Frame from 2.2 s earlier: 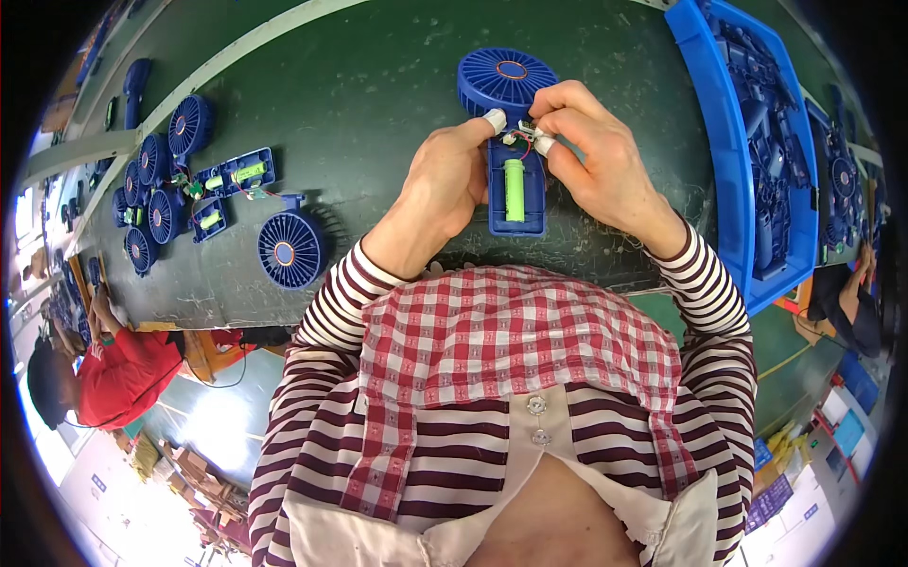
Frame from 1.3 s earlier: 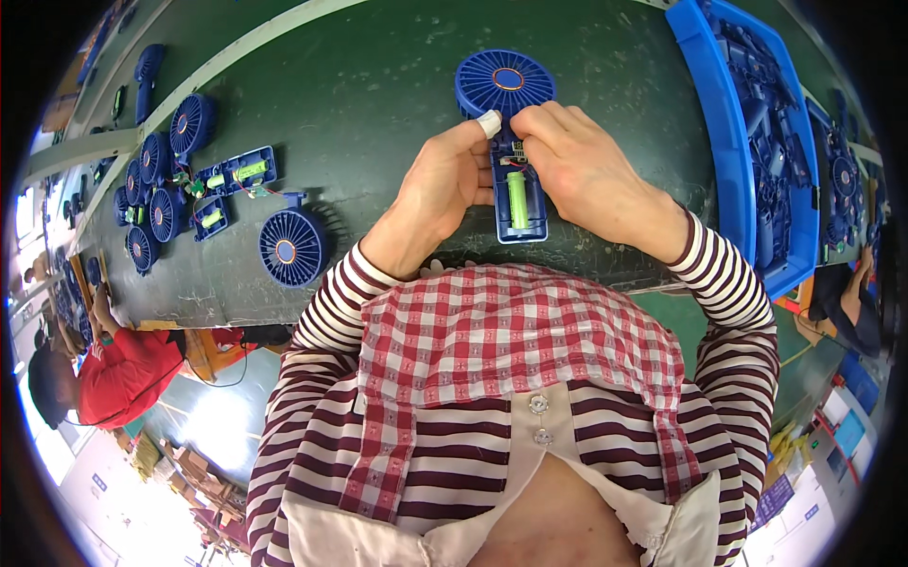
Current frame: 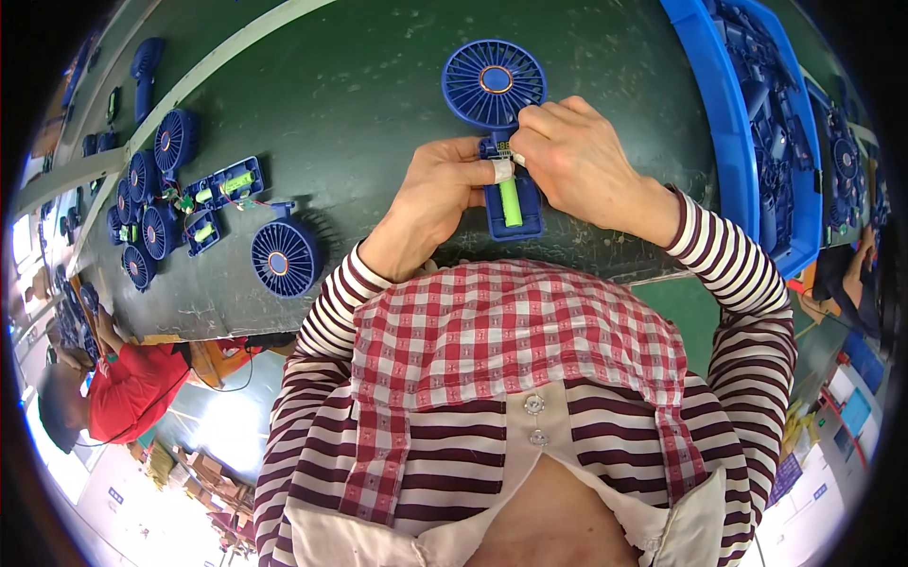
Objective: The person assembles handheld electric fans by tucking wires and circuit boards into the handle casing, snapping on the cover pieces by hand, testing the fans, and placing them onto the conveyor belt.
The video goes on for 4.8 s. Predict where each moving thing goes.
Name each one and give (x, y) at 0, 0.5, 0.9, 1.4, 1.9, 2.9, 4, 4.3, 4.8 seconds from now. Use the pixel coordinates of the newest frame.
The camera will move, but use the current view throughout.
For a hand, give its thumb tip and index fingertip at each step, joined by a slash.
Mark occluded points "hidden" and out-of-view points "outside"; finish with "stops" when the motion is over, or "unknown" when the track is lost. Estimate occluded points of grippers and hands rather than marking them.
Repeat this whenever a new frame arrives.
blue handheld fan: (501, 128) (498, 127) (454, 88) (457, 86) (474, 99) (468, 108) (476, 101) stops
blue plastic handle cover: hidden hidden hidden hidden hidden (757, 209) (525, 145) (510, 143) (504, 143)
left hand: (504, 160)/(513, 157) (501, 146)/(511, 151) (476, 105)/(488, 96) (476, 107)/(488, 83) (475, 128)/(480, 112) (461, 121)/(475, 118) (463, 92)/(498, 112) (459, 90)/(500, 108) (466, 88)/(501, 110)
right hand: (534, 156)/(530, 152) (530, 155)/(530, 152) (531, 142)/(519, 119) (521, 154)/(510, 119) (495, 166)/(514, 104) (746, 227)/(762, 214) (525, 174)/(546, 113) (512, 171)/(532, 113) (504, 174)/(525, 113)

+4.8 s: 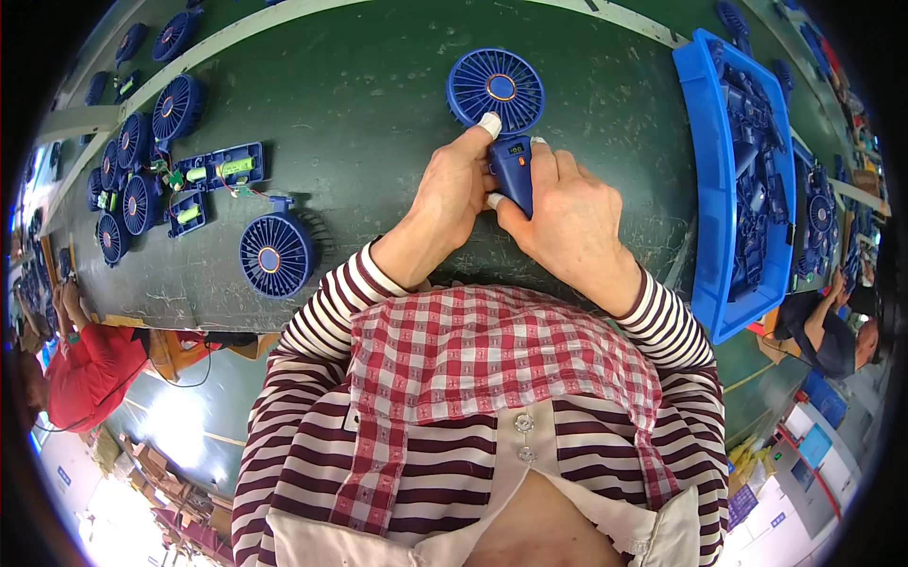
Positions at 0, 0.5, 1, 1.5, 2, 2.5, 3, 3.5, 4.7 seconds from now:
blue handheld fan: (504, 128) (501, 129) (466, 106) (474, 109) (480, 102) outside outside outside outside
blue plastic handle cover: (515, 173) (516, 177) (508, 168) (519, 166) (524, 161) (575, 0) outside (638, 2) (638, 2)
blue handheld fan: (175, 35) (175, 35) (175, 35) (175, 35) (175, 35) (175, 35) (175, 35) outside (616, 169)
blue handheld fan: (130, 44) (130, 44) (130, 44) (130, 44) (130, 44) (130, 44) (130, 44) outside (271, 130)
left hand: (490, 115)/(516, 141) (515, 134)/(520, 146) (507, 122)/(522, 119) (528, 146)/(530, 117) (529, 135)/(531, 110) (575, 63)/(551, 40) outside/(237, 6) (215, 18)/(189, 28) (290, 162)/(267, 108)
right hand: (510, 202)/(540, 147) (508, 196)/(542, 145) (502, 183)/(501, 167) (514, 177)/(506, 161) (518, 168)/(509, 152) (570, 7)/outside outside outside (611, 190)/(599, 131)

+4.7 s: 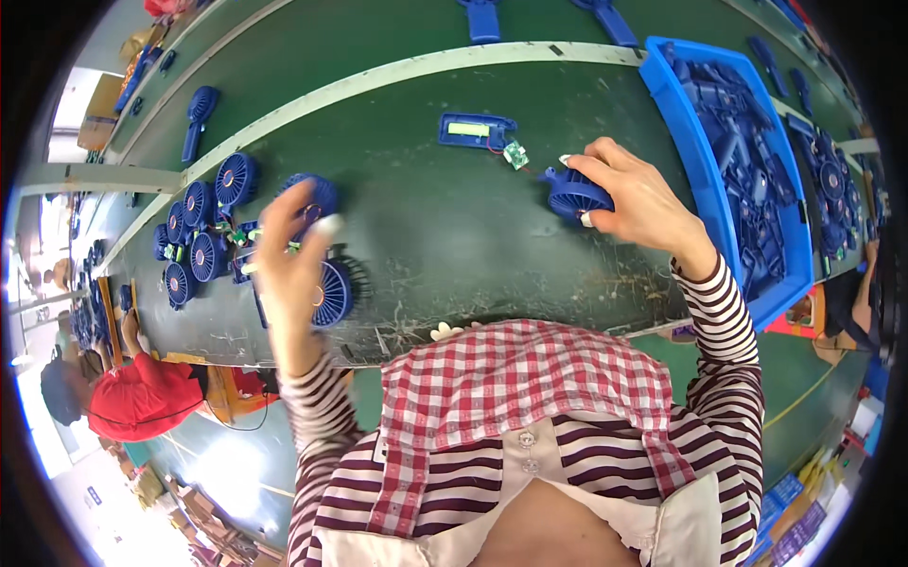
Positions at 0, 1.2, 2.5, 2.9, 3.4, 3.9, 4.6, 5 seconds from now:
blue handheld fan: (572, 190) (573, 160) (504, 156) (494, 167) (501, 159) (505, 168) (495, 173) (496, 176)
left hand: (328, 226)/(306, 186) (501, 207)/(500, 191) (479, 165)/(499, 179) (496, 181)/(513, 191) (492, 174)/(511, 175) (489, 173)/(502, 184) (492, 176)/(513, 180) (494, 178)/(513, 185)
right hand: (597, 213)/(572, 163) (602, 92)/(583, 85) (534, 193)/(536, 170) (529, 204)/(527, 193) (527, 211)/(530, 207) (537, 197)/(533, 190) (540, 187)/(536, 182) (544, 196)/(533, 186)

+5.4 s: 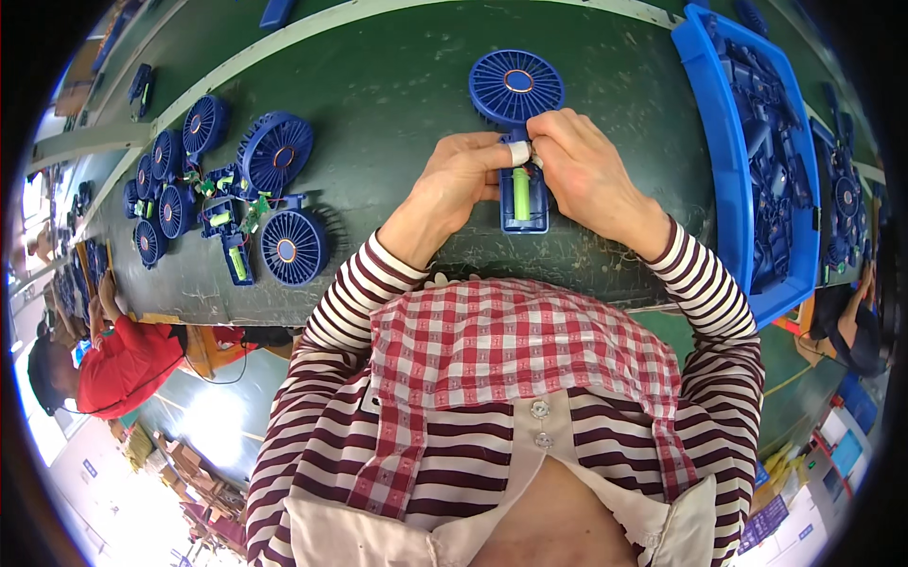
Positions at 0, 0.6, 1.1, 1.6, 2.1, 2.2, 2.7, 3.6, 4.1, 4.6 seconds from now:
blue handheld fan: (519, 125) (519, 135) (508, 117) (474, 90) (481, 97) (482, 92) (521, 105) (495, 115) (496, 118) (511, 121)
blue plastic handle cover: hidden hidden hidden hidden hidden hidden hidden (764, 228) (753, 228) (746, 178)
left hand: (519, 141)/(528, 149) (516, 153)/(526, 157) (516, 134)/(526, 134) (504, 118)/(506, 91) (493, 123)/(496, 95) (496, 121)/(499, 96) (531, 121)/(540, 118) (496, 126)/(510, 130) (503, 133)/(513, 130) (521, 138)/(526, 139)
right hand: (550, 160)/(542, 152) (548, 161)/(544, 155) (544, 148)/(544, 138) (536, 151)/(531, 129) (525, 160)/(546, 118) (525, 161)/(550, 116) (791, 227)/(799, 211) (757, 243)/(774, 230) (746, 249)/(764, 215) (733, 213)/(757, 164)

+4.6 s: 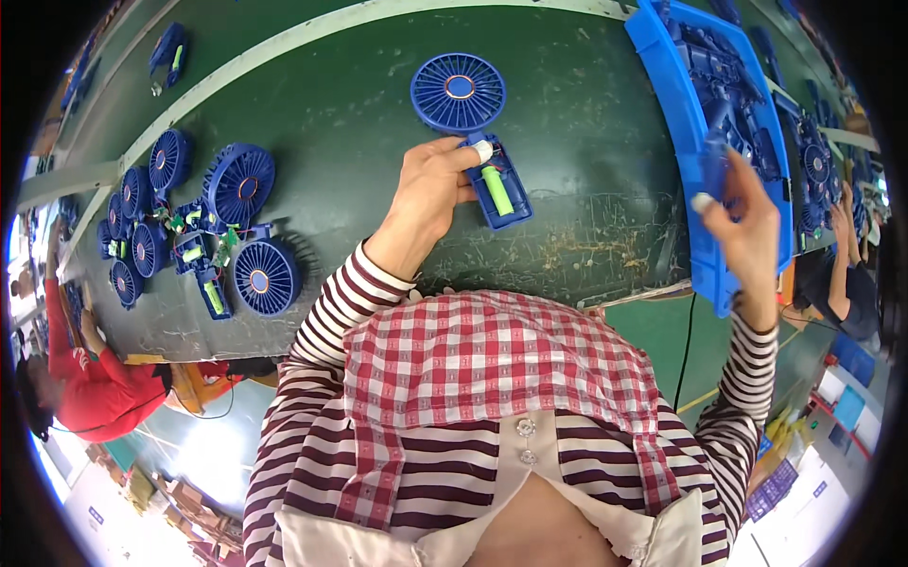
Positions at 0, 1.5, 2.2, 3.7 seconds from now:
blue handheld fan: (472, 130) (478, 125) (470, 110) outside
blue plastic handle cover: (714, 163) (503, 177) (501, 166) outside
blue handheld fan: (169, 54) (169, 54) (169, 54) outside
left hand: (484, 146)/(489, 147) (491, 131)/(500, 144) (485, 126)/(497, 122) (246, 12)/(233, 26)
right hand: (703, 199)/(724, 148) (507, 196)/(515, 148) (488, 179)/(486, 164) outside

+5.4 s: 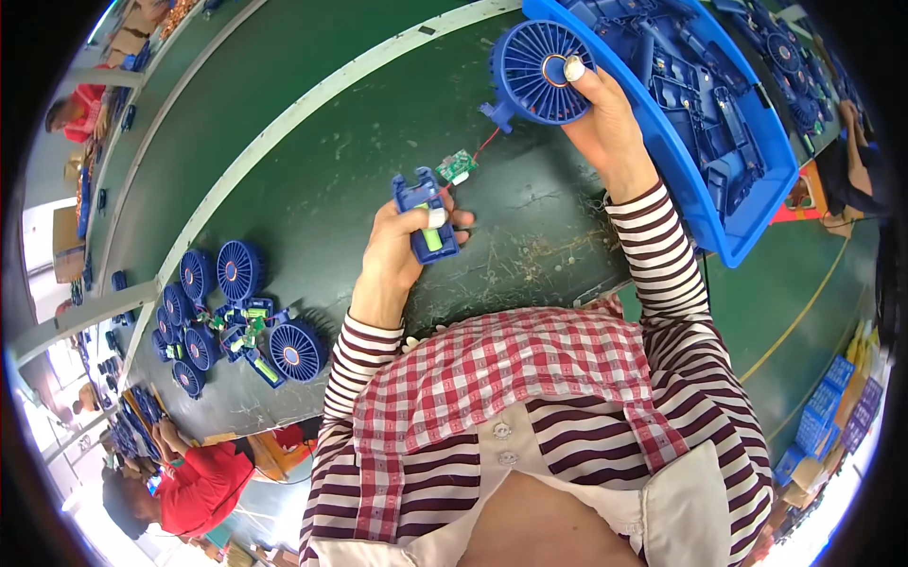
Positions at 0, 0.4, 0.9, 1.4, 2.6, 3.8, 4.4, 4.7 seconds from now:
blue handheld fan: (519, 96) (446, 124) (391, 188) (398, 181) (361, 181) (370, 189) (357, 195) (363, 202)
left hand: (447, 211)/(443, 186) (419, 198)/(423, 194) (440, 221)/(435, 199) (421, 183)/(432, 189) (400, 170)/(415, 187) (404, 187)/(427, 186) (395, 183)/(410, 182) (395, 184)/(415, 184)
right hand: (568, 66)/(545, 51) (508, 70)/(485, 67) (416, 115)/(407, 104) (413, 120)/(401, 109) (433, 172)/(428, 166) (424, 198)/(412, 192) (438, 201)/(429, 197) (439, 184)/(426, 177)

